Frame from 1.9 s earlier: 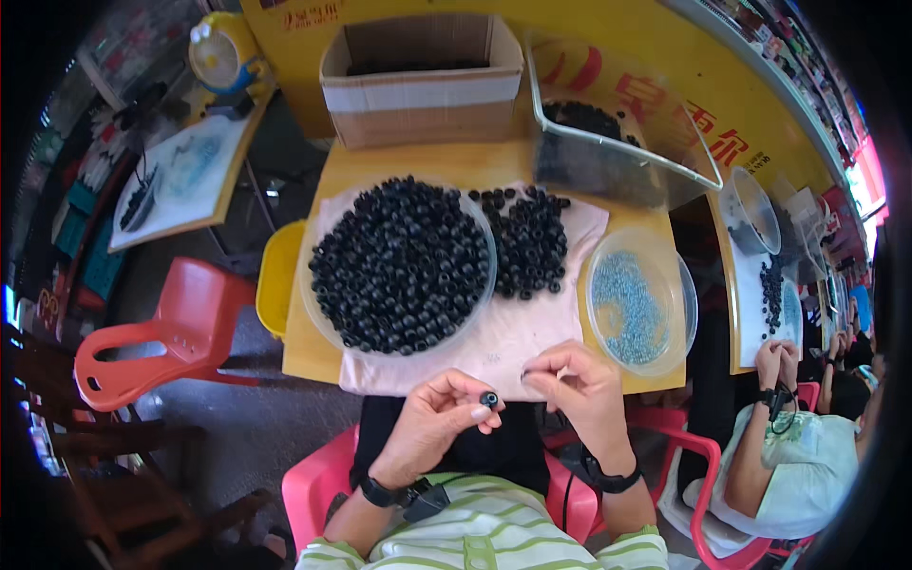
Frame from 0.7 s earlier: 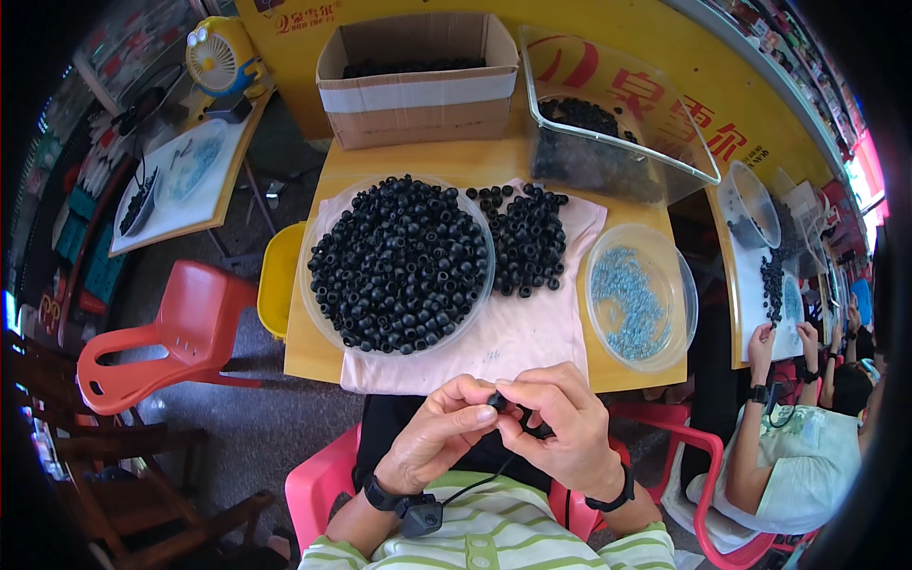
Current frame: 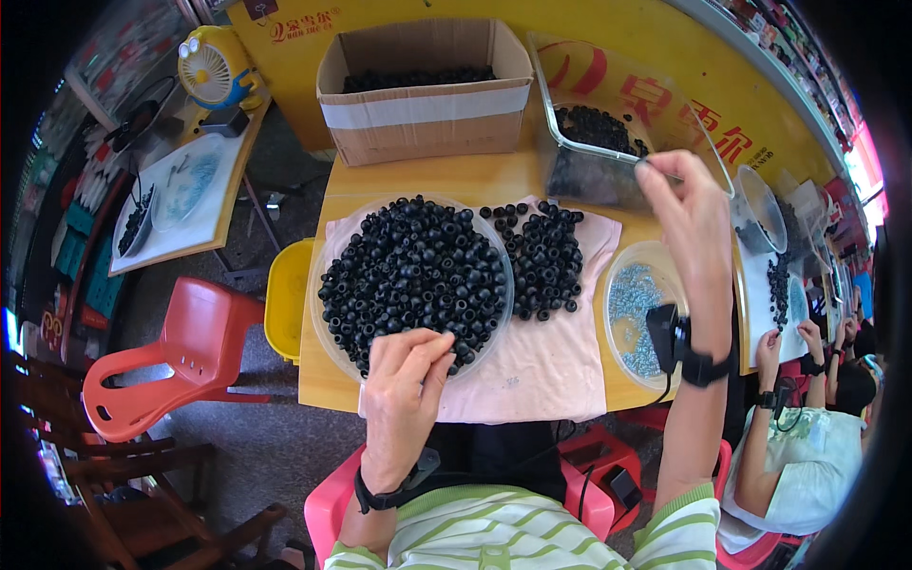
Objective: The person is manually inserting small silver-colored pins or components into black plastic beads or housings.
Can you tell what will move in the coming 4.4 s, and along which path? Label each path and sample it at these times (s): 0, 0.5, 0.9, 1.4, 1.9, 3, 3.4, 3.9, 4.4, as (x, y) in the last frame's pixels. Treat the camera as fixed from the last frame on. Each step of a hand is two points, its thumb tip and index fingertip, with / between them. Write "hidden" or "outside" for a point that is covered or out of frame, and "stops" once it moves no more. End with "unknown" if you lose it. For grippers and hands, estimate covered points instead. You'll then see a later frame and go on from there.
black plastic bead: hidden hidden hidden (464, 374) (537, 406) (541, 422) (528, 427) (453, 415) (464, 428)
small silver spring: (510, 382) (516, 381) (520, 380) (525, 379) (563, 406) (557, 420) hidden hidden hidden
left hand: (451, 363)/(449, 341) (428, 366)/(425, 343) (422, 359)/(415, 346) (458, 383)/(459, 358) (525, 410)/(533, 385) (537, 433)/(536, 409) (525, 437)/(524, 418) (448, 421)/(449, 411) (454, 436)/(454, 422)
right hand: (643, 178)/(653, 176) (652, 244)/(666, 214) (520, 387)/(517, 375) (529, 389)/(529, 379) (564, 413)/(566, 399) (557, 428)/(562, 412) (541, 435)/(544, 420) (469, 436)/(460, 409) (447, 282)/(456, 273)

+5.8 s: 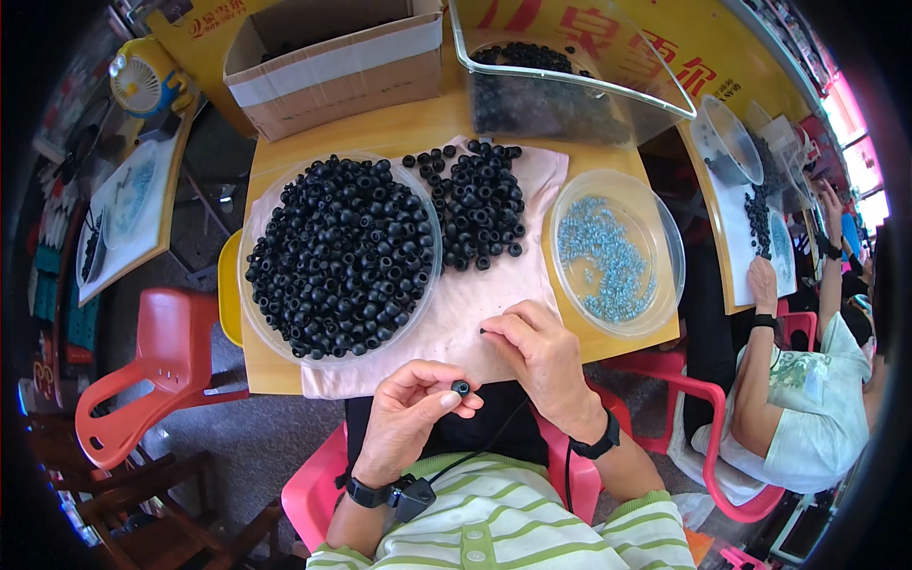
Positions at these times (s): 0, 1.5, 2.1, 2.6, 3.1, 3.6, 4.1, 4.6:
black plastic bead: (460, 389) (490, 389) (551, 64) hidden hidden hidden hidden hidden
black plastic bead: hidden hidden hidden hidden (364, 273) (483, 359) (469, 354) (471, 355)
left hand: (451, 392)/(455, 375) (472, 399)/(478, 378) (365, 289)/(361, 261) (376, 277)/(374, 251) (368, 286)/(358, 271) (481, 369)/(482, 346) (469, 365)/(466, 343) (476, 365)/(478, 344)
right hand: (494, 338)/(492, 323) (494, 394)/(499, 377) (549, 80)/(575, 86) (624, 126)/(639, 120) (593, 281)/(599, 276) (590, 280)/(594, 272) (511, 324)/(508, 302) (510, 318)/(513, 309)

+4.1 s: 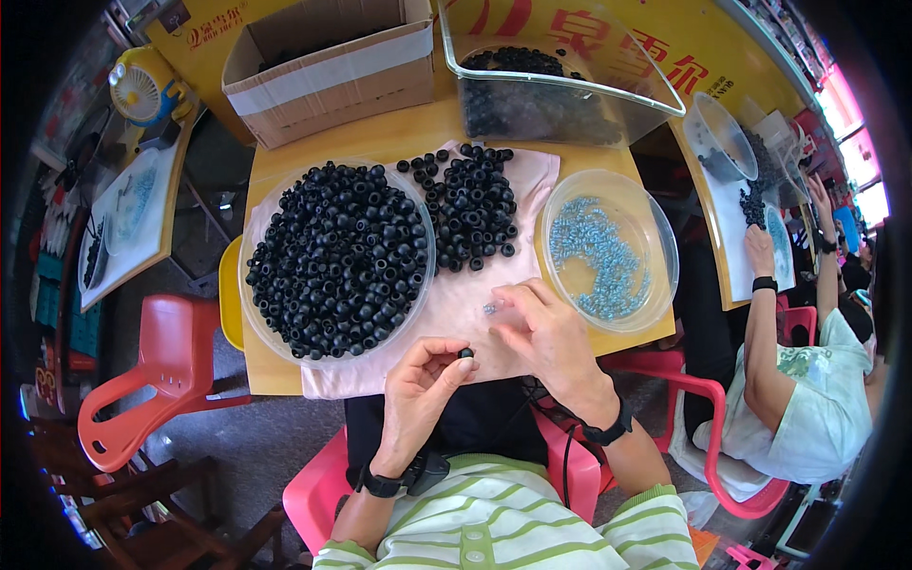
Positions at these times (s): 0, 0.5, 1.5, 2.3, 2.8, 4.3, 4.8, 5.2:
black plastic bead: (466, 353) (468, 354) (456, 358) (460, 367) (468, 372) (390, 385) (400, 387) (400, 389)
small silver spring: (490, 308) (493, 311) (492, 369) (482, 379) (481, 377) hidden hidden hidden
left hand: (466, 364)/(463, 343) (473, 364)/(475, 343) (447, 364)/(456, 343) (449, 375)/(456, 348) (463, 385)/(469, 356) (374, 386)/(384, 373) (387, 389)/(393, 376) (387, 395)/(393, 381)
right hand: (507, 323)/(504, 301) (507, 318)/(508, 308) (493, 378)/(500, 369) (492, 387)/(502, 379) (490, 386)/(501, 378) (357, 250)/(361, 239) (359, 246)/(365, 240) (483, 344)/(482, 334)

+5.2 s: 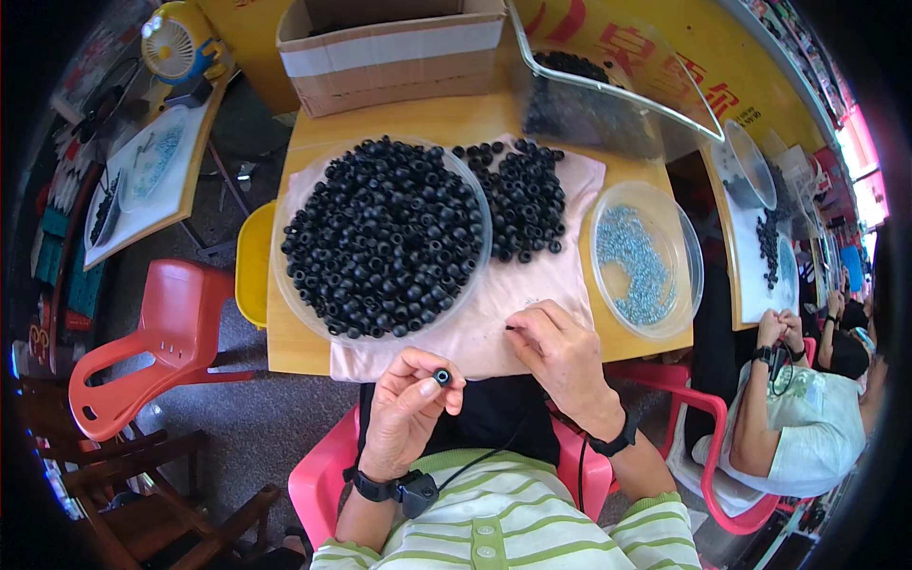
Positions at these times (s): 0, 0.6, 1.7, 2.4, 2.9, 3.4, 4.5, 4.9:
black plastic bead: (442, 376) (453, 376) hidden (495, 371) (494, 371) (498, 373) (500, 371) (506, 374)
small black pin: (509, 328) (503, 331) (510, 367) (508, 366) (509, 363) (509, 363) (511, 364) hidden
right hand: (519, 338)/(520, 328) (508, 339)/(514, 329) (517, 375)/(522, 357) (516, 373)/(520, 358) (523, 370)/(525, 354) (519, 371)/(522, 356) (520, 373)/(521, 360) (518, 384)/(521, 359)

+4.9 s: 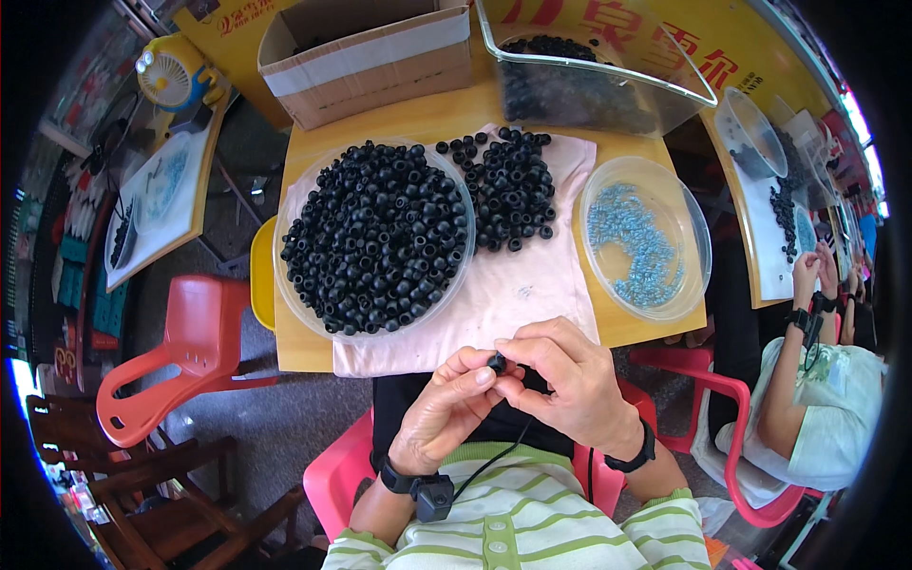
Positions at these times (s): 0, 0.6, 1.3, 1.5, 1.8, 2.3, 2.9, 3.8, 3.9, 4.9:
black plastic bead: hidden hidden hidden hidden (425, 317) (464, 356) (475, 361) (408, 359) (408, 360) (456, 368)
small silver spring: (524, 292) (524, 292) (524, 292) (524, 292) (514, 311) (495, 343) hidden hidden hidden hidden
left hand: (485, 373)/(488, 360) (462, 342)/(466, 323) (397, 250)/(386, 229) (397, 255)/(389, 237) (428, 329)/(410, 315) (458, 370)/(461, 342) (473, 376)/(473, 345) (398, 366)/(409, 349) (397, 367)/(408, 350) (445, 376)/(455, 359)
right hand: (511, 374)/(508, 347) (526, 310)/(526, 281) (584, 146)/(593, 135) (542, 305)/(545, 291) (534, 304)/(534, 290) (511, 347)/(510, 334) (494, 370)/(488, 356) (423, 239)/(421, 231) (425, 238)/(420, 231) (531, 314)/(536, 301)

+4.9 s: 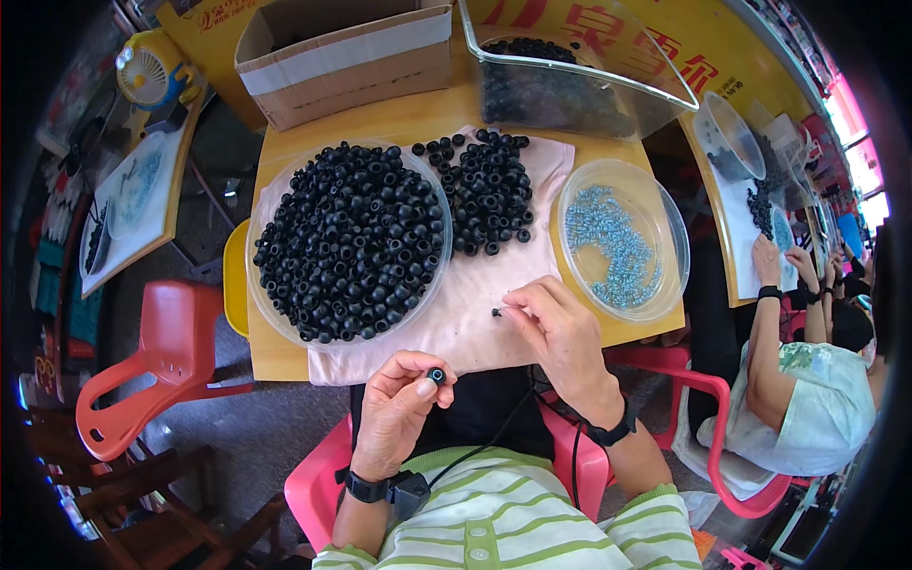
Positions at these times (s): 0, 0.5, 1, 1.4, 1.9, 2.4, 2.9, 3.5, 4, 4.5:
black plastic bead: (436, 375) (455, 369) (481, 379) (479, 379) (484, 381) (515, 125) hidden hidden hidden hidden
black plastic bead: hidden hidden hidden hidden hidden hidden hidden (398, 297) (499, 328) (493, 328)
small black pin: (496, 312) (498, 321) (491, 367) (485, 371) hidden hidden hidden hidden hidden hidden
left hand: (425, 383)/(435, 365) (445, 375)/(451, 357) (471, 392)/(473, 367) (470, 393)/(472, 371) (466, 390)/(475, 377) (380, 315)/(372, 291) (368, 303)/(370, 280) (396, 312)/(388, 282) (495, 339)/(503, 320) (492, 338)/(496, 314)
right hand: (510, 318)/(515, 305) (504, 333)/(504, 326) (502, 371)/(494, 355) (494, 379)/(488, 359) (492, 388)/(484, 363) (514, 142)/(532, 123) (559, 54)/(580, 48) (571, 309)/(576, 304) (584, 266)/(585, 261) (578, 277)/(576, 266)

